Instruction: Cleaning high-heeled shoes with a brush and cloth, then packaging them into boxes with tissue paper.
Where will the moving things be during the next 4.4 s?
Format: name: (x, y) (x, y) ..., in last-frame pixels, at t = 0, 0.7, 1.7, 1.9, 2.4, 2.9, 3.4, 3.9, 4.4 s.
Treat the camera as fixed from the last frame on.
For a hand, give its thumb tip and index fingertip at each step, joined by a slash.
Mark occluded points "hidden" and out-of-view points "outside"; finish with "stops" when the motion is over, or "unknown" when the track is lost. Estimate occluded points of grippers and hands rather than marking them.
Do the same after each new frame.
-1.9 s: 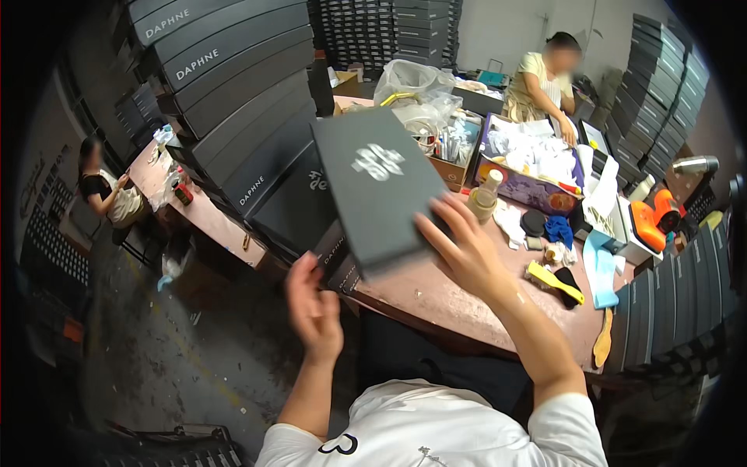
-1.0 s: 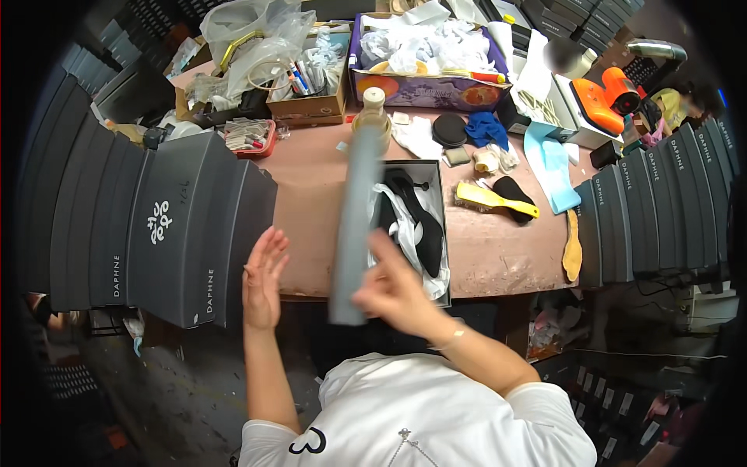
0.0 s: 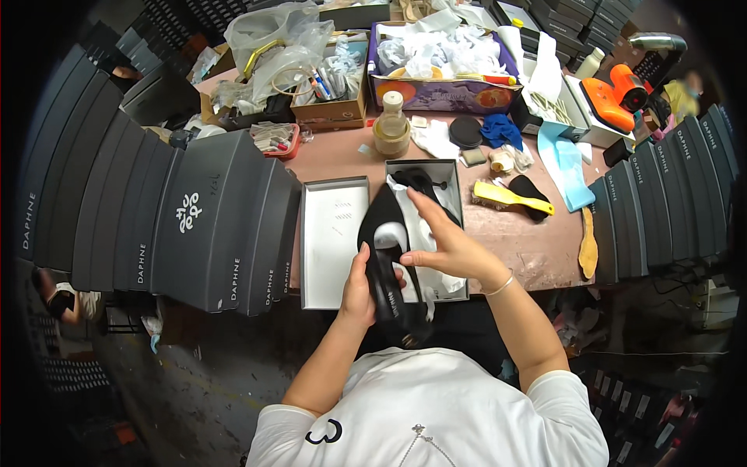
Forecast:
black high-heeled shoe: (388, 259) (373, 251) (399, 247) (409, 247) (402, 224) (410, 213) (406, 259) (404, 241) (375, 248)
yellow brush with white bristles: (511, 197) (515, 199) (518, 165) (523, 174) (501, 155) (483, 178) (479, 200) (405, 290) (392, 308)
left hand: (363, 244)/(391, 254) (357, 256)/(377, 268) (388, 251)/(401, 262) (409, 255)/(408, 239) (388, 239)/(374, 196) (303, 283)/(293, 262) (334, 247)/(409, 240) (367, 278)/(380, 253) (351, 256)/(358, 223)
right hand: (402, 265)/(409, 190) (492, 219)/(495, 194) (477, 222)/(474, 206) (520, 182)/(516, 158) (496, 169)/(498, 133) (470, 165)/(466, 175) (472, 187)/(462, 198) (471, 228)/(452, 203) (440, 274)/(416, 256)

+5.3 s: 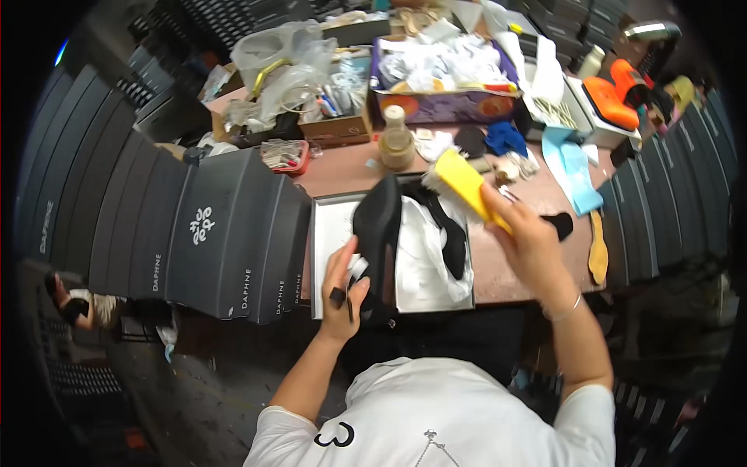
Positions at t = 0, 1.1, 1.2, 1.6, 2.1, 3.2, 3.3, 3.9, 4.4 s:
black high-heeled shoe: (377, 249) (393, 271) (397, 269) (430, 227) (431, 250) (427, 251) (429, 252) (428, 253) (429, 243)
yellow brush with white bristles: (476, 193) (432, 211) (437, 212) (467, 250) (468, 273) (464, 273) (468, 275) (461, 274) (449, 260)
left hand: (365, 279)/(351, 241) (368, 299)/(374, 262) (372, 301)/(379, 264) (411, 258)/(411, 222) (396, 264)/(391, 247) (388, 260)/(390, 263) (366, 260)/(370, 265) (399, 261)/(397, 252) (401, 251)/(399, 248)
right hand: (487, 223)/(485, 185) (426, 248)/(425, 186) (428, 247)/(428, 194) (445, 290)/(446, 234) (446, 323)/(449, 270) (442, 327)/(451, 268) (445, 327)/(452, 276) (439, 326)/(452, 263) (438, 310)/(458, 243)

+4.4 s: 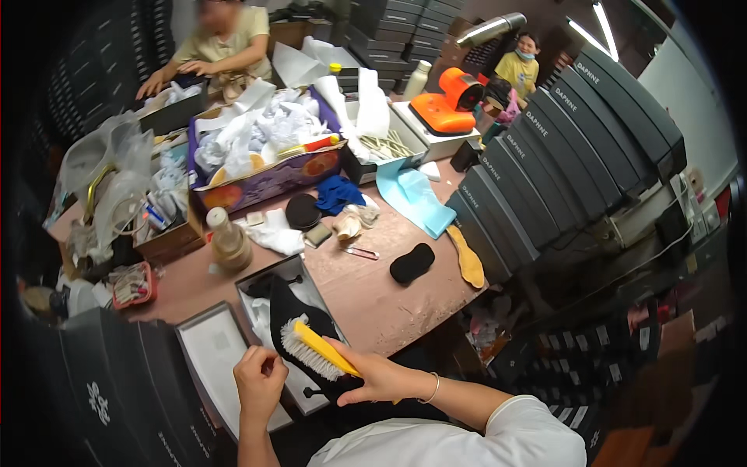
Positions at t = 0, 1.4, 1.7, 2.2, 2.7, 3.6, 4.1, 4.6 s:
black high-heeled shoe: (300, 344) (302, 348) (312, 336) (335, 348) (337, 356) (345, 361) (349, 359) (343, 362)
yellow brush with white bristles: (327, 353) (331, 363) (351, 346) (379, 355) (377, 359) (383, 363) stops
left hand: (278, 361)/(275, 360) (275, 354)/(274, 339) (291, 352)/(270, 319) (301, 356)/(297, 327) (310, 360)/(305, 336) (317, 371)/(310, 344) (321, 373)/(315, 345) (315, 379)/(308, 360)
right hand: (342, 400)/(328, 333) (343, 408)/(321, 352) (351, 399)/(334, 364) (371, 414)/(355, 371) (374, 415)/(354, 380) (376, 416)/(360, 386) (378, 416)/(353, 376) (378, 415)/(358, 384)

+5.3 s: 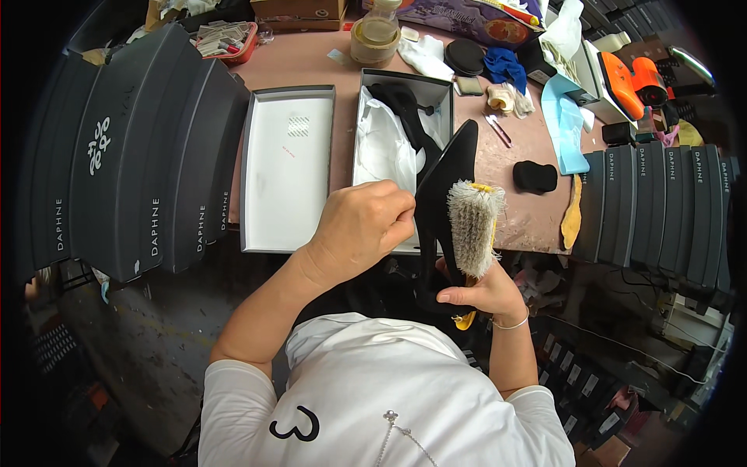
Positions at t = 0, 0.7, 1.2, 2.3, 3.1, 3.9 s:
black high-heeled shoe: (441, 216) (445, 208) (399, 173) (397, 138) (382, 188) (374, 190)
yellow brush with white bristles: (473, 248) (485, 233) (492, 187) (478, 174) stops
left hand: (400, 213)/(403, 210) (369, 258)/(402, 220) (366, 195)/(380, 163) (344, 188)/(397, 202) (372, 245)/(376, 236) (356, 256)/(359, 257)
right hand: (437, 304)/(441, 249) (461, 290)/(428, 215) (466, 213)/(467, 180) (406, 219)/(412, 189) (405, 256)/(416, 229) (391, 253)/(369, 272)

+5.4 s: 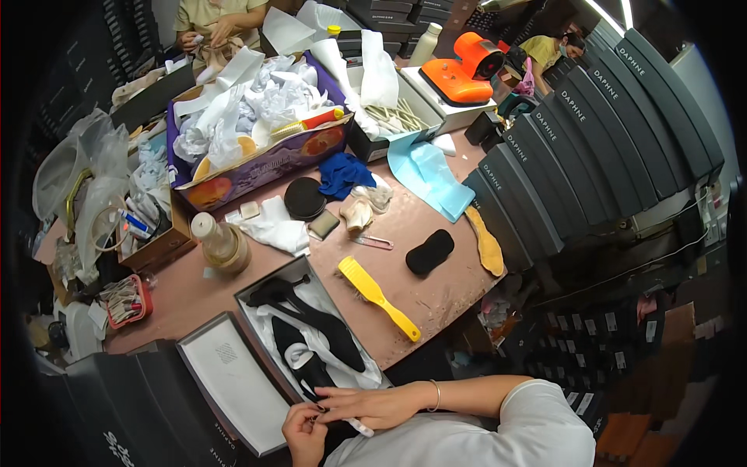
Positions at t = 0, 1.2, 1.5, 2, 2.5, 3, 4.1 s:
black high-heeled shoe: (306, 368) (310, 407) (313, 412) (313, 431) (277, 429) (257, 420) (209, 394)
black high-heeled shoe: (317, 321) (317, 321) (317, 321) (317, 321) (317, 321) (317, 321) (348, 322)
yellow brush with white bristles: (377, 298) (377, 298) (367, 281) (328, 349) (301, 365) (340, 324) hidden
left hand: (321, 419)/(320, 416) (324, 410)/(312, 389) (316, 412)/(334, 395) (338, 442)/(324, 417) (298, 434)/(288, 414) (255, 407)/(279, 377) (259, 386)/(265, 373)
right hand: (363, 421)/(320, 417) (395, 454)/(340, 416) (380, 302)/(373, 274) (411, 290)/(387, 279) (373, 247)/(361, 234) (375, 352)/(348, 348) (354, 308)/(337, 299)

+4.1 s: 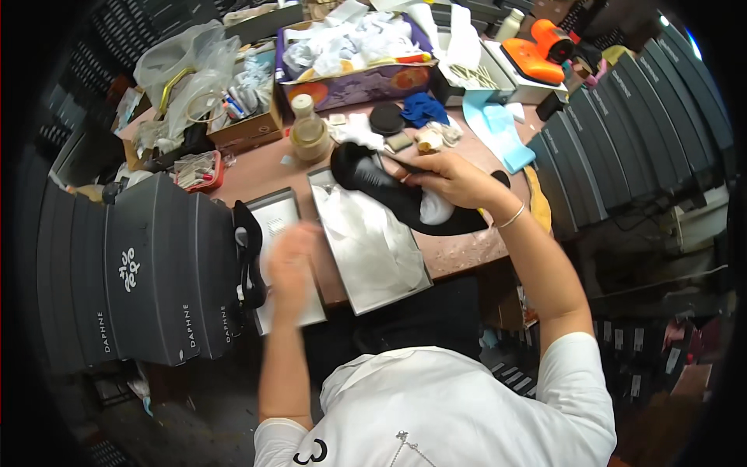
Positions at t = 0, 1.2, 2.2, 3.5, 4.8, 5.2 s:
black high-heeled shoe: (403, 196) (360, 291) (326, 280) (330, 293) (320, 290) (334, 289)
small white tissue wad: hidden hidden hidden hidden (348, 244) (325, 283)
left hand: (303, 233)/(313, 228) (307, 270)/(367, 271) (277, 261)/(328, 251) (293, 285)/(332, 278) (291, 273)/(333, 267) (305, 276)/(325, 263)
right hand: (412, 181)/(399, 174) (354, 270)/(339, 225) (323, 265)/(318, 259) (330, 284)/(324, 271) (351, 248)/(342, 226) (329, 285)/(324, 267)

